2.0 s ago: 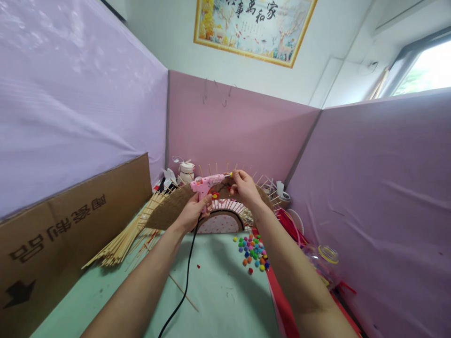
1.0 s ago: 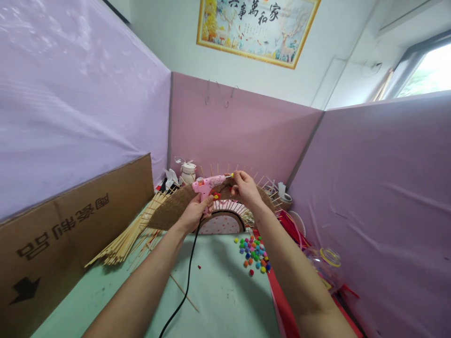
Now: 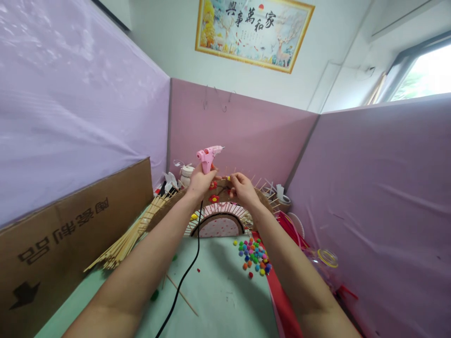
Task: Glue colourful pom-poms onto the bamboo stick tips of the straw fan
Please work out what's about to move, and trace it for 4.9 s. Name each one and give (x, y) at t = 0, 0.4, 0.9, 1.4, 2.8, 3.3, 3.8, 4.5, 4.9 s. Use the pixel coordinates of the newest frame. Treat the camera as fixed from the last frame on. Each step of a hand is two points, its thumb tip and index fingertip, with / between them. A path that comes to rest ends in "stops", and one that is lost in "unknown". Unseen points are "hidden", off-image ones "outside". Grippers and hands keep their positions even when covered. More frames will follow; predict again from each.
yellow pom-pom: (228, 177) (240, 163) (237, 167) stops
right hand: (229, 173)/(230, 180) (240, 160)/(241, 164) (237, 163)/(238, 166) (235, 165)/(237, 165) (237, 165)/(235, 165) (236, 164)/(234, 166) (253, 198)/(249, 197) (245, 240)/(241, 242) (246, 240)/(241, 240)

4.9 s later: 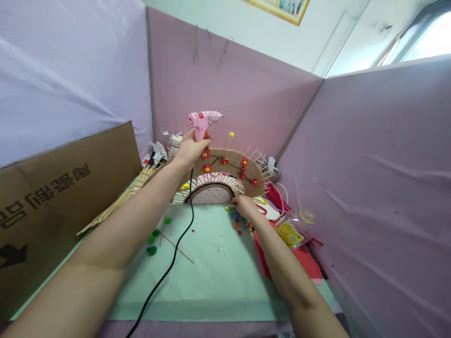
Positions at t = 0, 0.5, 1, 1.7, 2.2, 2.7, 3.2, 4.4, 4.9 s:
green pom-pom: hidden (231, 195) (234, 118) (229, 119) stops
right hand: (236, 206)/(231, 206) (232, 197)/(230, 197) (233, 116)/(232, 119) (228, 119)/(229, 119) (229, 120)/(232, 122) (228, 120)/(230, 120) stops

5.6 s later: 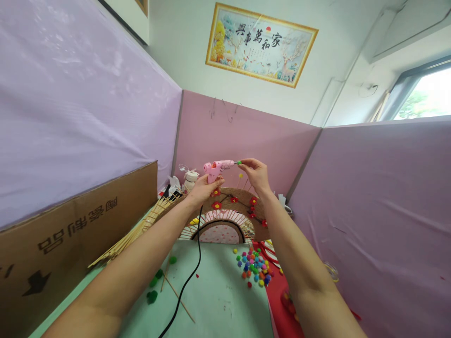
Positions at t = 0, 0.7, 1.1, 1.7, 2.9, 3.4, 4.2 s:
green pom-pom: (240, 162) (241, 164) (236, 172) (233, 174) stops
right hand: (238, 163)/(239, 162) (241, 164)/(242, 163) (236, 171)/(235, 171) (233, 171)/(231, 174) (234, 171)/(229, 172) (234, 171)/(231, 175) (232, 172)/(229, 176)

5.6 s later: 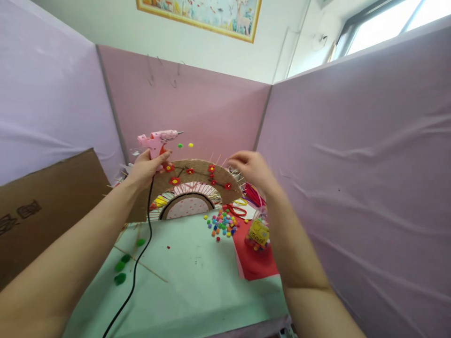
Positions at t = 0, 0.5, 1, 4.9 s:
right hand: (228, 161)/(225, 163) (249, 164)/(248, 165) (246, 162)/(245, 163) (102, 155)/(96, 159)

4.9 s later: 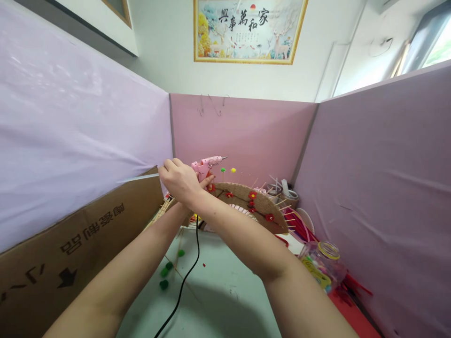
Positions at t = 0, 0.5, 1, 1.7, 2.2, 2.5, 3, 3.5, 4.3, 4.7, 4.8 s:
pink pom-pom: hidden hidden hidden hidden hidden hidden hidden (244, 198) (229, 156) stops
long translucent glue stick: (144, 177) (152, 182) (162, 179) (169, 175) (167, 175) (167, 174) (167, 176) stops
right hand: (169, 174)/(165, 176) (161, 180)/(158, 176) (191, 192)/(186, 191) (249, 238)/(244, 240) (246, 246)/(242, 247) (261, 232)/(256, 230) (256, 241)/(256, 244) (244, 197)/(246, 194) (228, 158)/(230, 156) stops

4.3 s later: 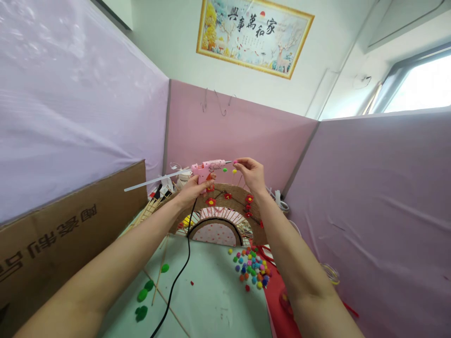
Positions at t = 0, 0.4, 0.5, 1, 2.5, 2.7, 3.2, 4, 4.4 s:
pink pom-pom: (235, 161) (236, 164) (236, 164) (239, 165) (236, 165) (235, 165) (236, 165) (247, 175) (246, 175)
right hand: (234, 163)/(235, 161) (234, 163)/(236, 163) (234, 163)/(236, 163) (236, 166)/(240, 162) (234, 165)/(234, 165) (234, 165)/(234, 165) (236, 166)/(235, 166) (246, 171)/(244, 174) (246, 171)/(243, 176)

